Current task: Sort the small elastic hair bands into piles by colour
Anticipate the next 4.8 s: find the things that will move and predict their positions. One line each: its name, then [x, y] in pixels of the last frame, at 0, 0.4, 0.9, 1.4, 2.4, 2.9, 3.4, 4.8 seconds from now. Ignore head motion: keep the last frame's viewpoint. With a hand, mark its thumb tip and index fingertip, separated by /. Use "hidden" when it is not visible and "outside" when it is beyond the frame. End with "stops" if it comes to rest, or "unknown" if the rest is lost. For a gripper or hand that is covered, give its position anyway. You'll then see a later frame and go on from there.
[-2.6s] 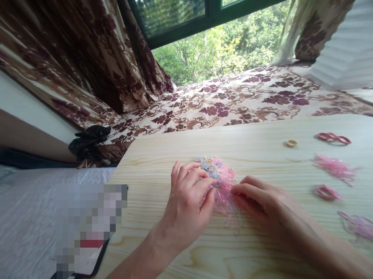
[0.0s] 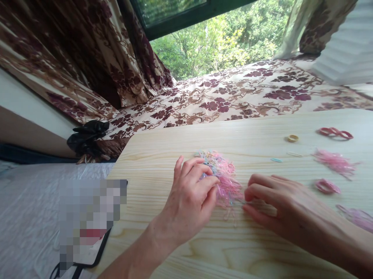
thin light blue elastic band: [240, 204] [241, 202] [240, 202] [243, 197] [266, 172] [276, 161] stops
thin light blue elastic band: hidden hidden hidden hidden hidden [232, 198] [232, 198] [240, 204]
left hand: [213, 184]/[221, 184] [213, 184]/[221, 185] [213, 184]/[221, 184] [214, 184]/[222, 184] [209, 180]/[218, 178] [215, 198]/[228, 200] [213, 195]/[224, 197] [209, 186]/[221, 186]
right hand: [248, 200]/[257, 210] [249, 197]/[255, 210] [248, 198]/[250, 208] [250, 193]/[258, 210] [271, 170]/[266, 177] [252, 197]/[241, 209] [247, 197]/[237, 207] [252, 199]/[258, 213]

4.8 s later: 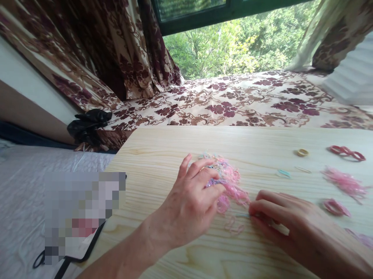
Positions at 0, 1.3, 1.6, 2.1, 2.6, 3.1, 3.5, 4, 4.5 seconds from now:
thin light blue elastic band: [244, 215] [287, 175] stops
small teal hair band: hidden hidden hidden hidden hidden hidden hidden [208, 175] [232, 190]
left hand: [213, 192]/[226, 193] [210, 186]/[220, 185] [209, 183]/[219, 182] [193, 167]/[201, 166] [200, 172]/[209, 168] [208, 176]/[214, 169] [207, 174]/[210, 179] [203, 175]/[209, 176] [220, 193]/[229, 194]
right hand: [256, 211]/[261, 227] [296, 177]/[299, 188] [273, 188]/[264, 187] [250, 212]/[235, 208] [250, 212]/[235, 207] [248, 213]/[239, 213] [249, 213]/[241, 215] [247, 213]/[242, 218] [253, 204]/[241, 197]

